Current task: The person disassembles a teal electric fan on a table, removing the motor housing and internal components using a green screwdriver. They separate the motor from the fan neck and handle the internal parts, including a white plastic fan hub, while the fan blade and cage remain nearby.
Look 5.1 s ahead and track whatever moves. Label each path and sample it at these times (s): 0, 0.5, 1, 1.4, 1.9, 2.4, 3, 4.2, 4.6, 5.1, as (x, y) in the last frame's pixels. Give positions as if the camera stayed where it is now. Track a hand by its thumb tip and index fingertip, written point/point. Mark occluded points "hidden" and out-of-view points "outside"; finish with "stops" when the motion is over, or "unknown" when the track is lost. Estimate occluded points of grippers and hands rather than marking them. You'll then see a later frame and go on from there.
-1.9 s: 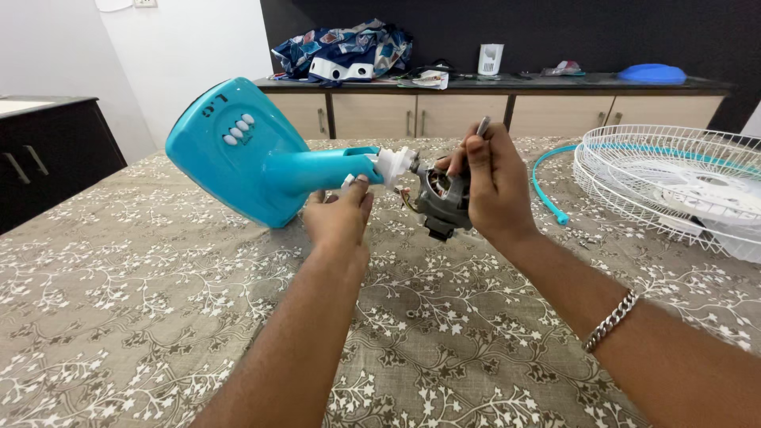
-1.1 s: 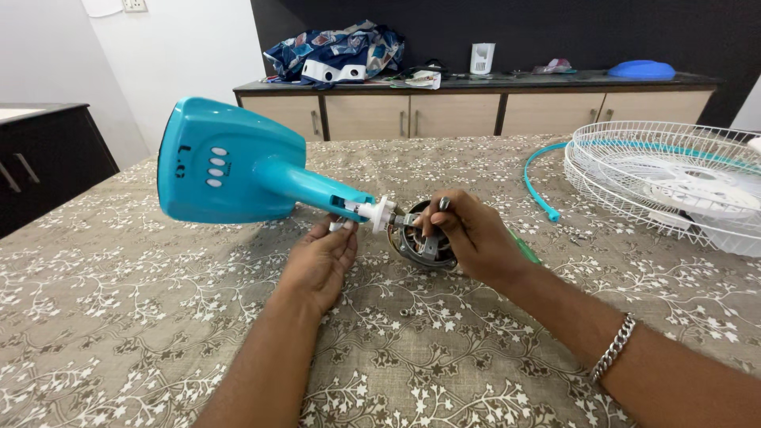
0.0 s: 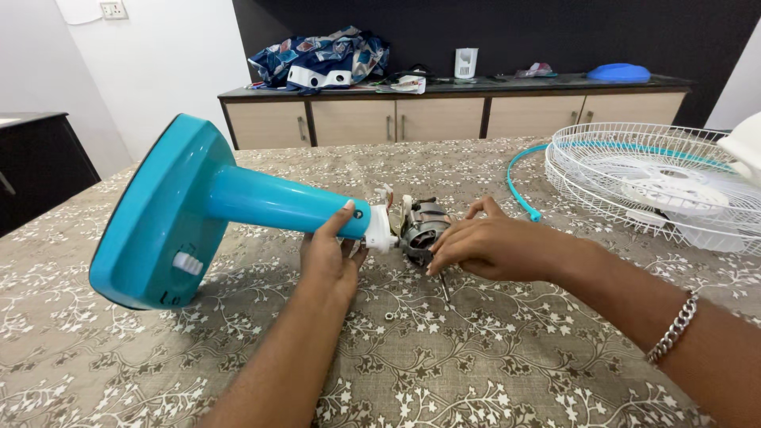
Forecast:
grey metal fan motor: (426, 231) (409, 260) stops
small metal nut: (389, 316) (385, 317) (387, 264) (386, 215) (364, 217) (365, 212) stops
left hand: (349, 209)/(330, 207) (329, 201)/(327, 203) (341, 210)/(334, 209) stops
right hand: (453, 265)/(430, 277) (408, 316)/(380, 320) (401, 274)/(390, 266) (393, 226)/(390, 207) (370, 223)/(365, 216) (367, 221)/(364, 199) (368, 222)/(368, 208) stops

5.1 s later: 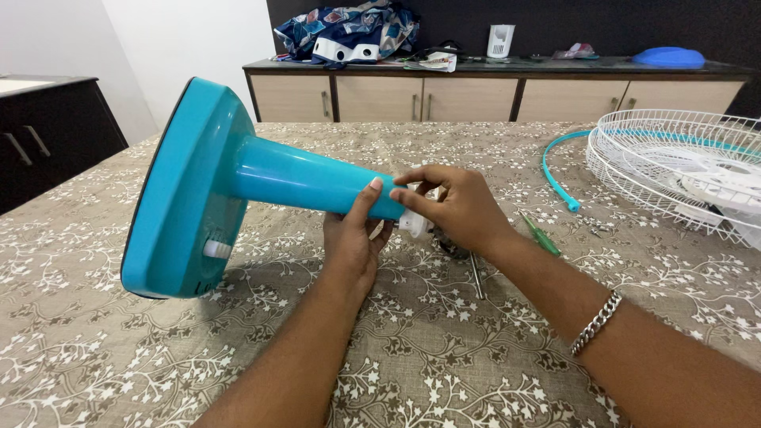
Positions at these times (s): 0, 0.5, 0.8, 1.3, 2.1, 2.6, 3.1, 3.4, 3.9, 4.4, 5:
left hand: (372, 186)/(361, 183) (372, 187)/(360, 186) (373, 187)/(362, 185) (374, 189)/(364, 186) (376, 186)/(363, 183) (376, 186)/(363, 185) (397, 197)/(380, 184) (398, 199)/(380, 186) (390, 199)/(374, 188) stops

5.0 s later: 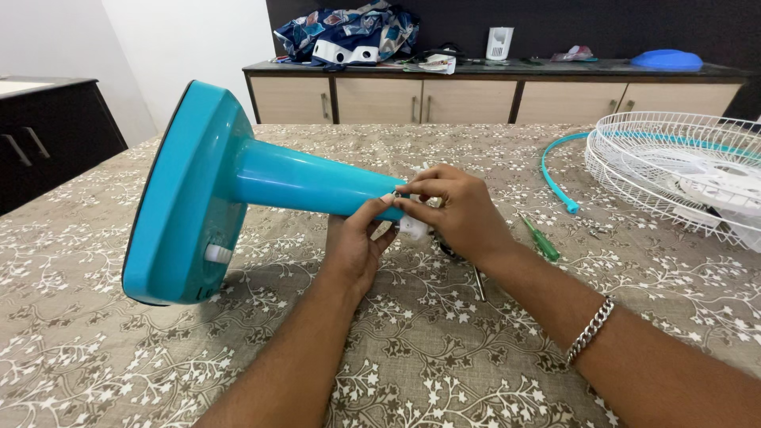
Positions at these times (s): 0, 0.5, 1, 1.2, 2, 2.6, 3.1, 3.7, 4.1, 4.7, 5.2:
right hand: (400, 206)/(399, 190) (402, 204)/(402, 188) (401, 207)/(398, 184) (402, 206)/(398, 190) (403, 204)/(398, 192) (399, 213)/(404, 185) (397, 210)/(402, 190) (396, 221)/(399, 192) (400, 207)/(426, 214) (400, 220)/(398, 180) (400, 217)/(402, 186)

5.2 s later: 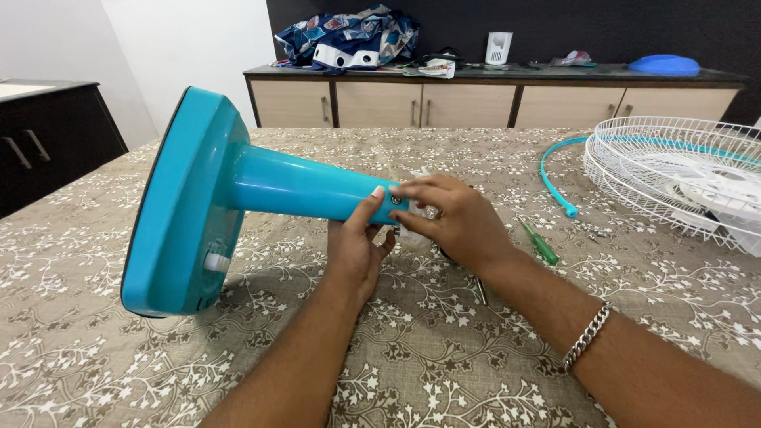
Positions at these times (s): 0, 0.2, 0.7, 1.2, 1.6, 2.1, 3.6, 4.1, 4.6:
teal fan base with neck: (224, 194) (223, 194) (226, 195) (223, 201) (226, 194) (233, 189) (255, 167) (219, 170) (253, 193)
grey metal fan motor: (447, 252) (447, 252) (447, 252) (436, 232) (466, 209) (454, 209) (450, 182) (440, 193) (467, 200)
left hand: (376, 193)/(365, 188) (376, 194)/(365, 189) (372, 194)/(366, 191) (362, 185)/(357, 195) (366, 195)/(354, 196) (380, 195)/(347, 186) (376, 180)/(363, 174) (354, 180)/(338, 176) (363, 191)/(366, 197)
right hand: (398, 219)/(400, 189) (397, 213)/(411, 209) (394, 219)/(401, 198) (405, 274)/(409, 192) (405, 249)/(400, 185) (416, 241)/(405, 183) (435, 218)/(476, 156) (429, 217)/(457, 161) (449, 229)/(486, 165)

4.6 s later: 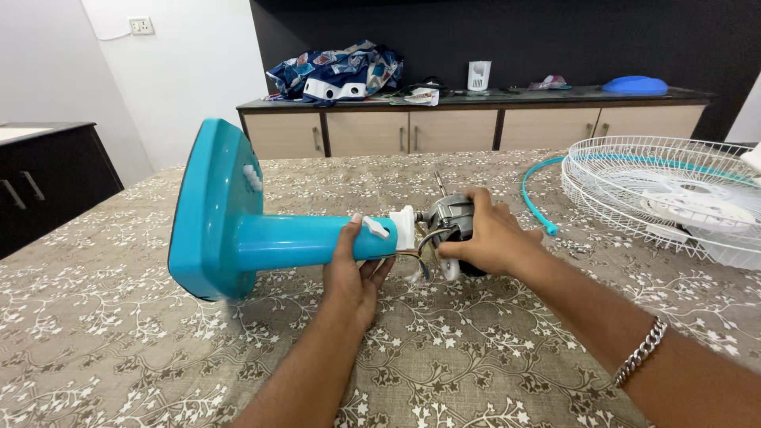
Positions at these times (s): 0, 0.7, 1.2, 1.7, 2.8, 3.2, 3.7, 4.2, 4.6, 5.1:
grey metal fan motor: (453, 229) (462, 292) stops
green screwdriver: (520, 265) (520, 265) (522, 215) (402, 226) (380, 205) (376, 198) (392, 197) (387, 197) (379, 206) (407, 194)
left hand: (357, 222)/(360, 227) (354, 226)/(358, 228) (356, 225)/(362, 230) (358, 224)/(364, 228) (356, 223)/(372, 224) (355, 219)/(371, 226) (353, 224)/(363, 218) (358, 219)/(376, 223) (356, 221)/(369, 224) (363, 222)/(369, 224)
right hand: (440, 256)/(473, 194) (489, 223)/(516, 215) (518, 223)/(522, 232) (381, 245)/(403, 241) (378, 244)/(397, 221) (376, 256)/(386, 214) (370, 230)/(402, 211) (376, 218)/(395, 215) (378, 249)/(399, 217) (377, 237)/(417, 220)

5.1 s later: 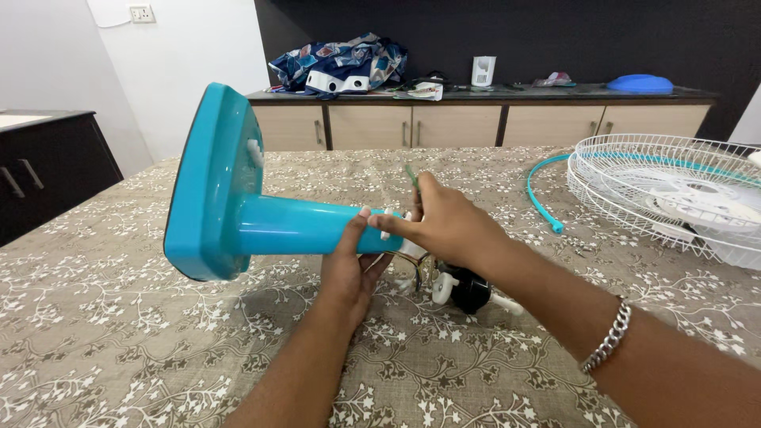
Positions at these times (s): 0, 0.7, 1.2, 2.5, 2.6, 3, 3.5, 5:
teal fan base with neck: (250, 208) (257, 192) (258, 200) (262, 213) (260, 213) (261, 208) stops
grey metal fan motor: (464, 283) (469, 266) (474, 259) (486, 228) stops
green screwdriver: (413, 178) (484, 199) (476, 197) (391, 213) (391, 210) (395, 192) (397, 201) (402, 200)
white wing bolt: (386, 226) (385, 227) (385, 227) (398, 228) (396, 227) (399, 227) stops
left hand: (363, 213)/(369, 216) (362, 219)/(361, 226) (367, 221)/(362, 227) (368, 220)/(381, 226) stops
right hand: (377, 228)/(418, 211) (437, 257)/(480, 214) (452, 255)/(467, 213) (384, 242)/(409, 224) (382, 244)/(410, 223) (383, 223)/(404, 203) (403, 250)/(401, 216) (406, 260)/(404, 216)

